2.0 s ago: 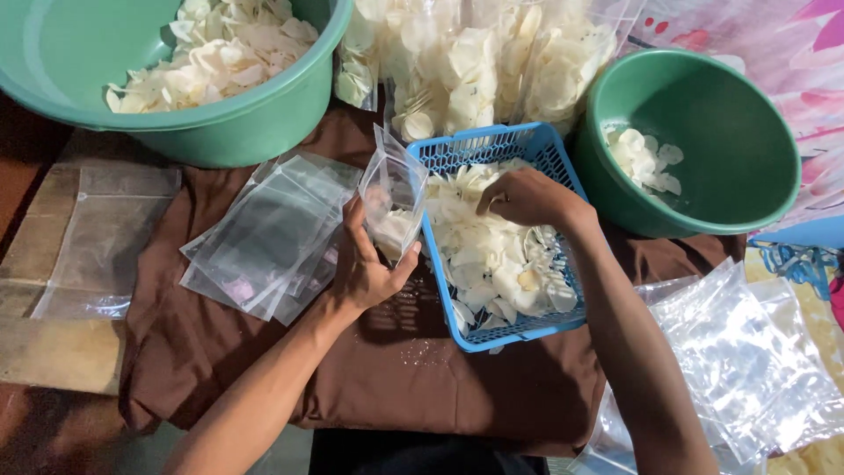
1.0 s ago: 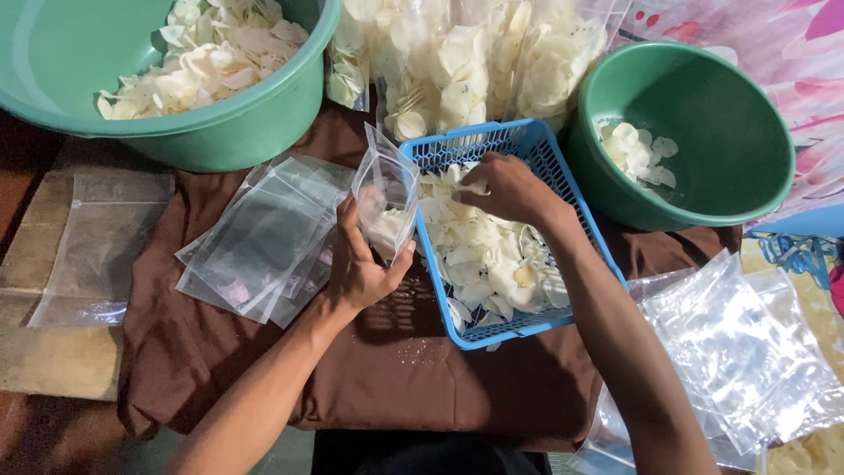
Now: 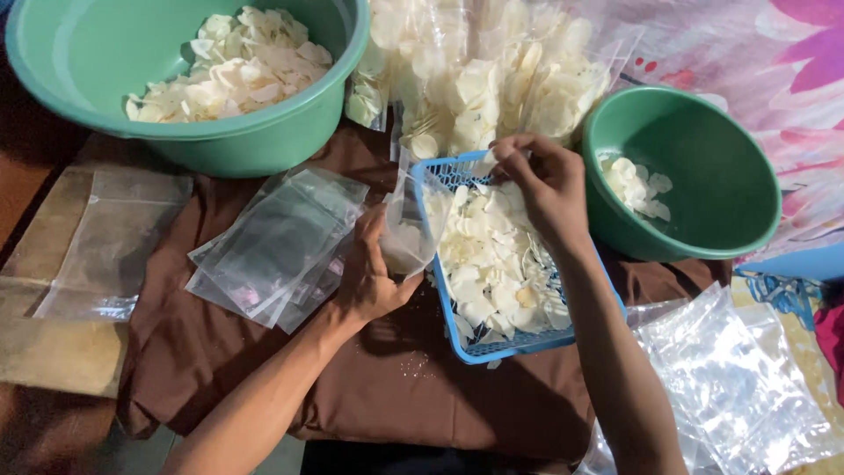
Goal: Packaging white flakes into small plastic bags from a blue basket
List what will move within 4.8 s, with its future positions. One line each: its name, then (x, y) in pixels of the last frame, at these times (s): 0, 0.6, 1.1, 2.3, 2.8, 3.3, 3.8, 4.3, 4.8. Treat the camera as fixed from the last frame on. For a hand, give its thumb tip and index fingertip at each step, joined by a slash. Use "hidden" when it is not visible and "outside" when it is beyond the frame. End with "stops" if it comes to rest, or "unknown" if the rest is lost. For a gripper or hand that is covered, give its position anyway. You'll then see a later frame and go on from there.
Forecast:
clear plastic zip bag partly filled with flakes: (410, 222) (411, 224) (413, 215) (414, 218) (425, 225) stops
round white flake: hidden hidden (506, 293) (493, 231) (456, 196) hidden hidden hidden hidden
left hand: (421, 260)/(390, 205) (422, 268)/(392, 209) (424, 258)/(391, 206) (425, 260)/(397, 208) (431, 266)/(404, 213) (430, 263)/(405, 212) (432, 266)/(403, 212) (432, 267)/(405, 216) (428, 261)/(406, 209)
right hand: (498, 150)/(496, 150) (445, 195)/(429, 156) (511, 312)/(492, 271) (509, 230)/(507, 221) (473, 189)/(489, 214) (505, 269)/(506, 251) (527, 191)/(545, 166) (488, 201)/(495, 192) (490, 288)/(483, 244)

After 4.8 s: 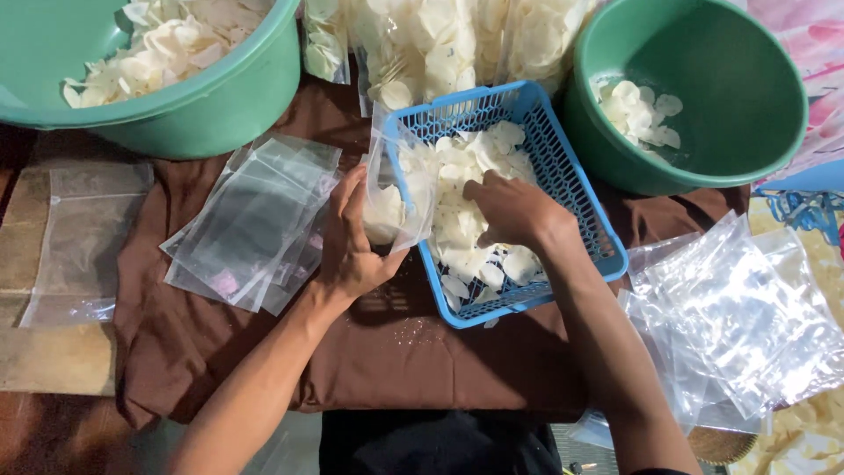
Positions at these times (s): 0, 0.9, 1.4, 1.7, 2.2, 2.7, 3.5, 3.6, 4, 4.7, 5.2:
right hand: (483, 246)/(472, 199) (456, 212)/(438, 184) (440, 163)/(423, 150) (507, 146)/(503, 122) (482, 201)/(477, 168) (502, 149)/(492, 129) (538, 231)/(554, 243) (530, 210)/(535, 208) (508, 192)/(494, 170) (456, 155)/(466, 124) (508, 164)/(508, 142)

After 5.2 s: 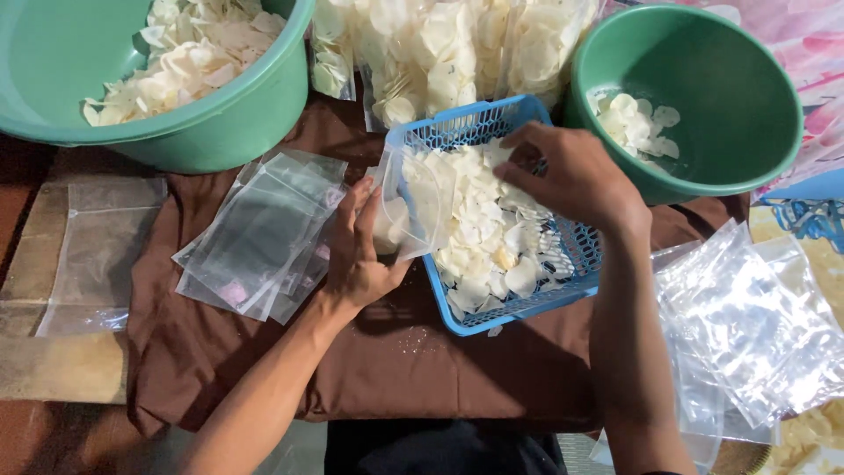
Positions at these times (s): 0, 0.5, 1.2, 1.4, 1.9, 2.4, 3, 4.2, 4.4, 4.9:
clear plastic zip bag partly filled with flakes: (411, 202) (404, 197) (394, 193) (383, 190) (377, 175) (385, 180) (385, 167) (389, 173) (391, 174) (397, 189)
left hand: (415, 237)/(383, 188) (415, 235)/(380, 184) (425, 250)/(375, 182) (420, 244)/(366, 183) (412, 222)/(358, 170) (411, 221)/(363, 173) (414, 211)/(360, 162) (407, 211)/(363, 158) (414, 212)/(369, 167) (414, 229)/(364, 164)
right hand: (507, 172)/(508, 151) (491, 197)/(491, 174) (497, 188)/(498, 172) (498, 193)/(495, 175) (512, 192)/(506, 173) (509, 183)/(507, 164) (510, 168)/(513, 154) (492, 196)/(490, 169) (459, 246)/(455, 178) (486, 182)/(485, 156)

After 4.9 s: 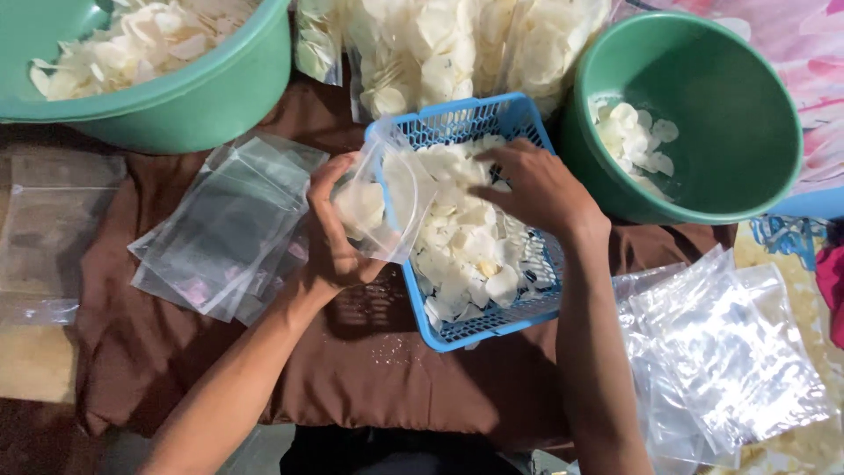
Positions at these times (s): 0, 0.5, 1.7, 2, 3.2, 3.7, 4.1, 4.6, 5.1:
round white flake: hidden hidden hidden hidden (440, 157) (434, 137) (395, 177) hidden hidden
left hand: (399, 241)/(347, 165) (403, 232)/(353, 167) (397, 235)/(346, 167) (397, 231)/(350, 169) (393, 242)/(339, 160) (404, 229)/(352, 167) (412, 229)/(361, 169) (408, 243)/(365, 171) (411, 234)/(368, 173)
right hand: (477, 190)/(478, 160) (482, 181)/(484, 149) (484, 185)/(482, 157) (470, 208)/(475, 169) (455, 188)/(456, 192) (448, 141)/(441, 118) (416, 172)/(402, 162) (469, 184)/(465, 142) (435, 214)/(449, 195)

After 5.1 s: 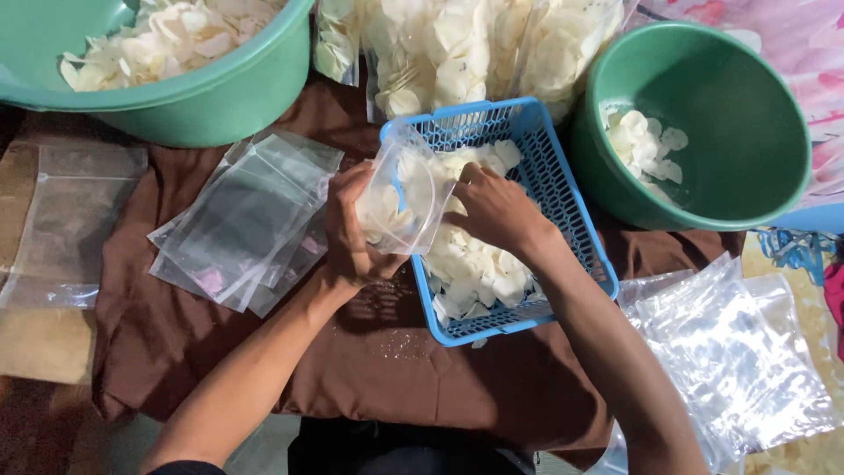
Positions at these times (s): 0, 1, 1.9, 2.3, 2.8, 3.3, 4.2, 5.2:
left hand: (421, 235)/(380, 174) (414, 243)/(375, 174) (412, 240)/(374, 175) (412, 238)/(374, 173) (412, 242)/(374, 172) (422, 243)/(383, 175) (420, 254)/(384, 179) (432, 241)/(382, 176)
right hand: (444, 217)/(458, 198) (482, 192)/(480, 171) (475, 243)/(467, 235) (472, 250)/(454, 231) (474, 246)/(469, 232) (494, 149)/(497, 154) (510, 212)/(501, 198) (517, 147)/(514, 137)

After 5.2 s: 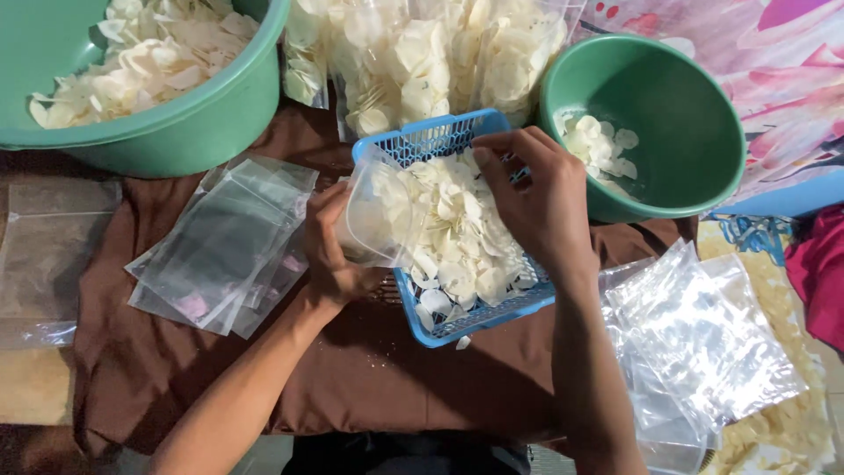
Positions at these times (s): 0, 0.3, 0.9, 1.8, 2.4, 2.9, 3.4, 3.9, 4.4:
clear plastic zip bag partly filled with flakes: (378, 211) (377, 215) (360, 206) (368, 203) (379, 210) (385, 215) (392, 208) stops
curved white flake: hidden hidden hidden (459, 185) (472, 182) (411, 193) hidden hidden hidden
left hand: (407, 251)/(355, 194) (401, 265)/(353, 200) (389, 244)/(345, 189) (388, 251)/(343, 187) (403, 249)/(358, 195) (411, 249)/(362, 197) (412, 243)/(364, 190) (409, 253)/(365, 192) (412, 253)/(368, 194)
right hand: (475, 157)/(471, 149) (441, 185)/(465, 166) (436, 279)/(414, 270) (462, 194)/(456, 176) (466, 183)/(464, 173) (431, 191)/(419, 181) (439, 196)/(449, 138) (459, 288)/(457, 217) (438, 293)/(429, 209)

